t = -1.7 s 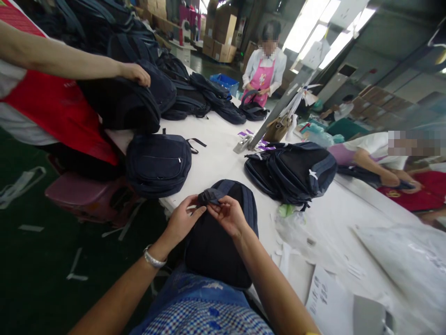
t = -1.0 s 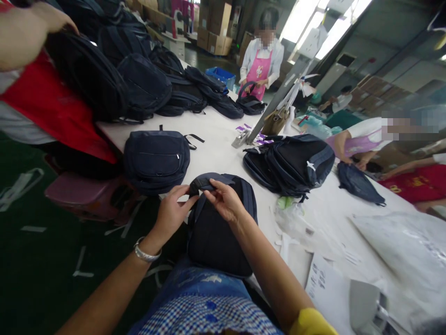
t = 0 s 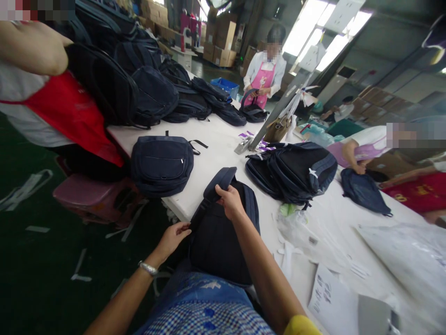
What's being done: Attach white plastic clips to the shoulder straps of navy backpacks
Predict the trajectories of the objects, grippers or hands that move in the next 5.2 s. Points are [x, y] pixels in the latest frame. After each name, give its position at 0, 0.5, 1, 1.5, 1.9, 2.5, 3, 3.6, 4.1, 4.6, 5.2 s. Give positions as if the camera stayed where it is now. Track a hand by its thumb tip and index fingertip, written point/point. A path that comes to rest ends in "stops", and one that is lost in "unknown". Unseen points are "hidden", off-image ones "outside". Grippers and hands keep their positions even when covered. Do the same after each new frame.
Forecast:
navy backpack with black mesh back: [223, 233] [228, 229] [238, 228] [235, 226] [227, 227] [226, 227] [228, 228] [226, 227] stops
left hand: [192, 230]/[193, 223] [203, 225]/[205, 222] [206, 231]/[207, 222] [196, 240]/[202, 240] [195, 246]/[201, 244] [197, 244]/[196, 252] [204, 241]/[202, 247] [206, 242]/[201, 248] [196, 237]/[201, 232] [199, 241]/[202, 239] [199, 235]/[200, 241]
right hand: [215, 186]/[215, 185] [226, 190]/[223, 190] [225, 197]/[222, 197] [219, 221]/[211, 224] [203, 250]/[199, 250] [198, 254]/[196, 253] [197, 255]/[194, 251] [201, 248]/[194, 248] [201, 249]/[198, 248] [202, 250]/[199, 247] [201, 240]/[202, 240]

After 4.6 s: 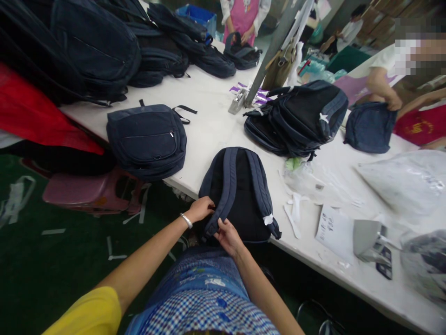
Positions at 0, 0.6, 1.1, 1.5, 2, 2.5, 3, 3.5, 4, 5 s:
navy backpack with black mesh back: [236, 194] [237, 194] [239, 195] [251, 189] [243, 196] [247, 198] [248, 198] [253, 194] [256, 195] [255, 199]
white plastic clip: hidden hidden hidden hidden [295, 205] [295, 205] [297, 211] [262, 206] [249, 208] [224, 210]
left hand: [213, 211]/[216, 209] [213, 207]/[215, 211] [217, 214]/[218, 210] [231, 199]/[229, 197] [228, 213]/[221, 209] [234, 209]/[224, 206] stops
right hand: [219, 220]/[216, 217] [216, 211]/[216, 211] [220, 211]/[218, 209] [233, 195]/[231, 194] [260, 222]/[255, 217] [302, 217]/[303, 216] [305, 211]/[303, 213] [274, 212]/[269, 217] [239, 218]/[237, 221] [240, 218]/[241, 220]

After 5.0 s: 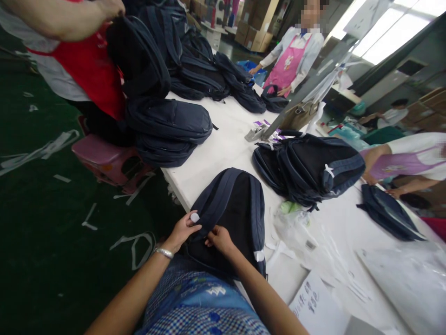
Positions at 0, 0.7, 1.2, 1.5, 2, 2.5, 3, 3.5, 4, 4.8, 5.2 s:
left hand: [202, 225]/[197, 211] [203, 225]/[201, 217] [199, 220]/[198, 216] [198, 220]/[198, 217] [197, 222]/[200, 219] [200, 219]/[200, 217] [202, 219]/[201, 219] [201, 218]/[201, 220] [200, 217]/[200, 220] [200, 216]/[199, 219] [199, 213]/[198, 217]
right hand: [206, 232]/[206, 235] [204, 227]/[201, 227] [201, 221]/[201, 224] [201, 220]/[202, 224] [202, 221]/[202, 224] [201, 220]/[202, 222] [205, 222]/[203, 217] [204, 221]/[201, 214] [200, 219]/[197, 212] [200, 223]/[198, 222] [202, 222]/[198, 222]

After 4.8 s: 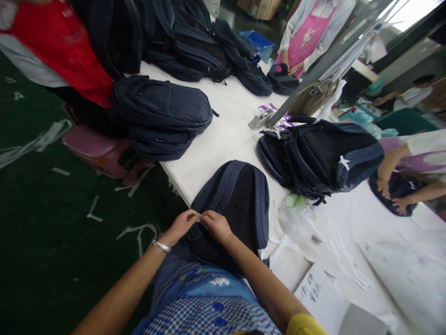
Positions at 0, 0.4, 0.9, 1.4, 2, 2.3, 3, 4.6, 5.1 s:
navy backpack with black mesh back: [231, 214] [232, 215] [232, 216] [233, 217] [234, 215] [229, 218] [219, 211] [301, 146] [301, 146]
navy backpack with black mesh back: [334, 153] [334, 153] [334, 153] [334, 153] [334, 153] [334, 153] [334, 153] [345, 149] [358, 143]
white plastic clip: [200, 217] [199, 217] [200, 218] [200, 219] [198, 227] [191, 226] [187, 198] hidden hidden
white plastic clip: [344, 162] [344, 162] [344, 162] [344, 162] [344, 162] [344, 162] [344, 162] [345, 164] [400, 160]
left hand: [201, 215]/[200, 218] [200, 212]/[199, 216] [198, 214]/[197, 216] [198, 214]/[198, 215] [200, 228]/[200, 226] [195, 229]/[195, 225] [192, 199]/[189, 198] unknown
right hand: [201, 222]/[199, 221] [204, 221]/[199, 221] [208, 221]/[201, 221] [209, 222]/[205, 221] [210, 223]/[208, 228] [225, 232]/[224, 230] [236, 248]/[235, 248] [334, 171]/[351, 169] [418, 172]/[407, 167]

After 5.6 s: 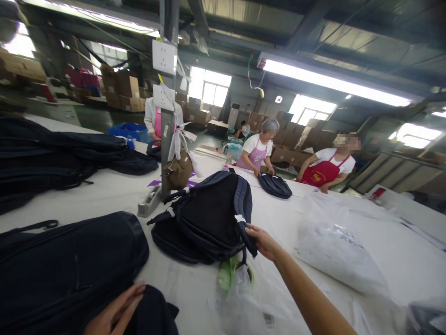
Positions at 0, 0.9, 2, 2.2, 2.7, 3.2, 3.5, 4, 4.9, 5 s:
navy backpack with black mesh back: [213, 210] [218, 205] [216, 207] [216, 207] [219, 205] [217, 210] [211, 242] outside outside outside
white plastic clip: [240, 219] [247, 211] [242, 212] [240, 213] [240, 216] [239, 219] [243, 248] outside hidden hidden
left hand: [135, 303]/[141, 285] [242, 215]/[245, 218] [241, 221]/[242, 224] [241, 220]/[242, 223] [242, 218]/[241, 223] [242, 221]/[240, 224] [244, 250]/[246, 245] outside outside outside
right hand: [245, 230]/[243, 225] [252, 222]/[248, 223] [246, 222]/[243, 220] [243, 223]/[241, 221] [240, 227]/[241, 225] [242, 227]/[239, 223] [238, 252]/[235, 238] outside outside outside

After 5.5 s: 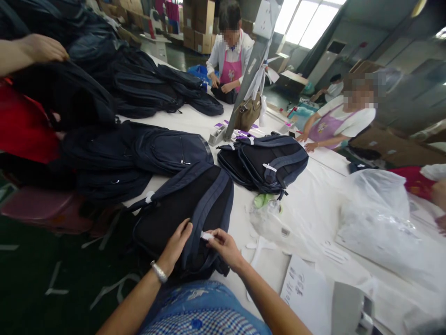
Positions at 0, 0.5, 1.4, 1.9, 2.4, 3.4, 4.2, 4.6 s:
navy backpack with black mesh back: [184, 216] [190, 219] [192, 217] [191, 219] [191, 223] [187, 228] [188, 230] [189, 231]
white plastic clip: [207, 236] [242, 235] [265, 250] [265, 250] [261, 239] [224, 263] [236, 258] [224, 250]
right hand: [210, 239]/[210, 238] [238, 241]/[232, 231] unknown

